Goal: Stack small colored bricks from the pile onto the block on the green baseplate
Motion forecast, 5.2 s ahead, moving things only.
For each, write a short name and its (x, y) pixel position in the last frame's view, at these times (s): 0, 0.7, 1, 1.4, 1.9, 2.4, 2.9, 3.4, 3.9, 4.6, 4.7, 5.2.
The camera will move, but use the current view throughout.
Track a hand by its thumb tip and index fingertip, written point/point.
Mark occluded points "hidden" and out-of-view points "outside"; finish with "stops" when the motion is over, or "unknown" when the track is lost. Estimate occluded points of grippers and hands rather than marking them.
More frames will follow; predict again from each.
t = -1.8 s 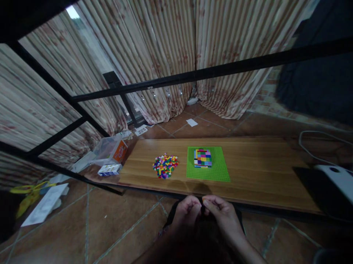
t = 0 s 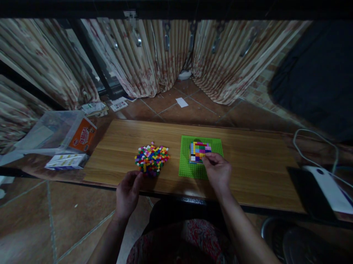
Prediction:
small yellow-orange brick: hidden hidden hidden (168, 157) (168, 155) hidden hidden hidden (204, 157) (202, 155) stops
left hand: (142, 176)/(141, 176) (139, 172)/(138, 173) (141, 172)/(140, 171) (141, 173)/(141, 170) (140, 175)/(140, 168) (165, 195)/(166, 198) (175, 204)/(174, 213) (183, 208)/(179, 219) (195, 225)/(187, 228) (189, 232)/(190, 232) stops
right hand: (203, 156)/(204, 156) (202, 155)/(206, 155) (196, 162)/(196, 161) (173, 161)/(169, 159) (171, 157)/(169, 157) (168, 198)/(163, 200) (177, 211)/(174, 213) (187, 211)/(185, 216) (208, 161)/(204, 158) (204, 158)/(203, 156) (205, 158)/(203, 156) (208, 155)/(213, 151)

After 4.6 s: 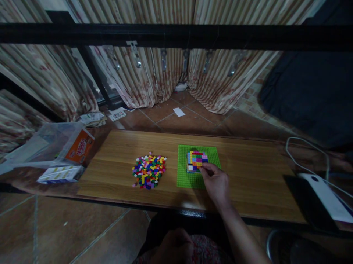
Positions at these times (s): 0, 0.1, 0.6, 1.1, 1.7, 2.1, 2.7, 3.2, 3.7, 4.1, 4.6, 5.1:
small orange brick: hidden hidden hidden hidden hidden hidden (160, 173) (176, 179) (199, 170) (197, 169) (196, 168) (194, 168)
left hand: (189, 250)/(191, 250) (190, 250)/(191, 251) (190, 247)/(192, 250) (190, 247)/(192, 250) (173, 216)/(172, 216) (134, 189)/(133, 187) (133, 180)/(135, 175) (130, 182)/(133, 175) (133, 181)/(134, 174) stops
right hand: (202, 167)/(201, 166) (203, 168)/(201, 166) (206, 165)/(210, 161) (203, 165)/(207, 159) (203, 165)/(207, 160) (208, 176)/(208, 170) (162, 174)/(160, 175) (179, 180)/(177, 180) (203, 172)/(201, 171) (201, 172)/(199, 170) (201, 172)/(198, 170) (205, 178)/(204, 174)

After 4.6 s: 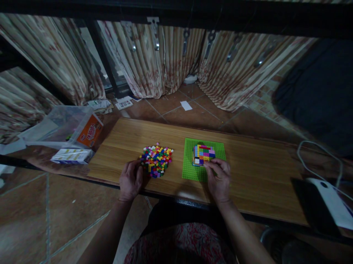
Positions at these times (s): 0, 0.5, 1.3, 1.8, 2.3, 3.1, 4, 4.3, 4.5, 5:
small red brick: hidden hidden (168, 159) (171, 157) (170, 157) (169, 196) hidden hidden hidden (194, 188)
small pink brick: hidden hidden hidden hidden hidden (186, 175) (174, 168) (171, 166) hidden hidden
left hand: (141, 167)/(141, 163) (140, 167)/(142, 163) (139, 168)/(142, 163) (140, 169)/(143, 163) (140, 168)/(143, 163) (169, 195)/(167, 199) (166, 191)/(165, 189) (163, 189)/(163, 186) (166, 184)/(166, 182) (196, 187)/(193, 184)
right hand: (207, 166)/(205, 164) (212, 172)/(211, 169) (171, 160)/(167, 158) (175, 160)/(170, 159) (173, 159)/(170, 159) (171, 199)/(169, 203) (187, 173)/(184, 173) (175, 171)/(171, 171) (175, 177)/(171, 174) (194, 190)/(190, 187)

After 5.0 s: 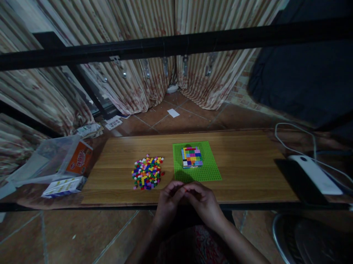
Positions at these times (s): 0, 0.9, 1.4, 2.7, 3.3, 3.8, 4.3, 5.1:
small red brick: (185, 191) (194, 164) stops
small red brick: hidden hidden hidden hidden hidden (146, 181) (187, 177) (196, 160)
left hand: (186, 189)/(185, 187) (189, 175)/(184, 164) (190, 177)/(184, 165) (176, 188)/(174, 175) (146, 198)/(146, 194) (146, 197)/(146, 194) (145, 194)/(145, 193) (145, 193)/(144, 193)
right hand: (186, 193)/(182, 191) (198, 166)/(194, 165) (197, 165)/(195, 165) (203, 171)/(201, 173) (155, 189)/(153, 187) (149, 182)/(148, 182) (188, 181)/(186, 179) (198, 161)/(197, 161)

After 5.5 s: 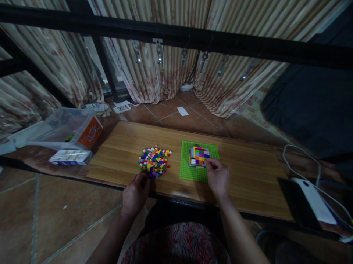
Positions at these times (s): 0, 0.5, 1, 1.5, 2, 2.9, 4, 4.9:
small red brick: (168, 166) (168, 166) (168, 166) (168, 166) (168, 167) (208, 164) (208, 161) (206, 160)
left hand: (148, 180)/(147, 180) (148, 180)/(147, 180) (148, 180)/(148, 180) (138, 177)/(140, 175) (129, 162)/(131, 159) stops
right hand: (207, 162)/(205, 161) (206, 160)/(207, 161) (209, 159)/(208, 161) (179, 178)/(176, 176) (170, 169)/(167, 168) (210, 166)/(208, 164) (210, 161)/(209, 160) (206, 159)/(208, 158)

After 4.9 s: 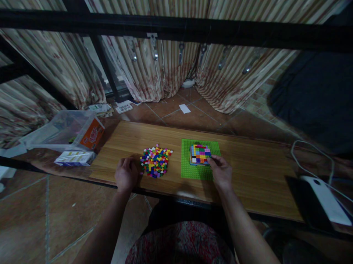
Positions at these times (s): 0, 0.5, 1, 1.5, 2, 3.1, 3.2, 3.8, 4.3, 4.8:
small red brick: hidden hidden (165, 164) (165, 162) (197, 173) (205, 160) (205, 160) (206, 157) stops
right hand: (208, 158)/(210, 156) (192, 169)/(190, 167) (168, 162)/(165, 162) (167, 161)/(164, 162) (199, 175)/(196, 173) (208, 163)/(204, 163) (208, 162)/(205, 163) (212, 157)/(217, 151) (207, 157)/(211, 152) (221, 163)/(220, 157)

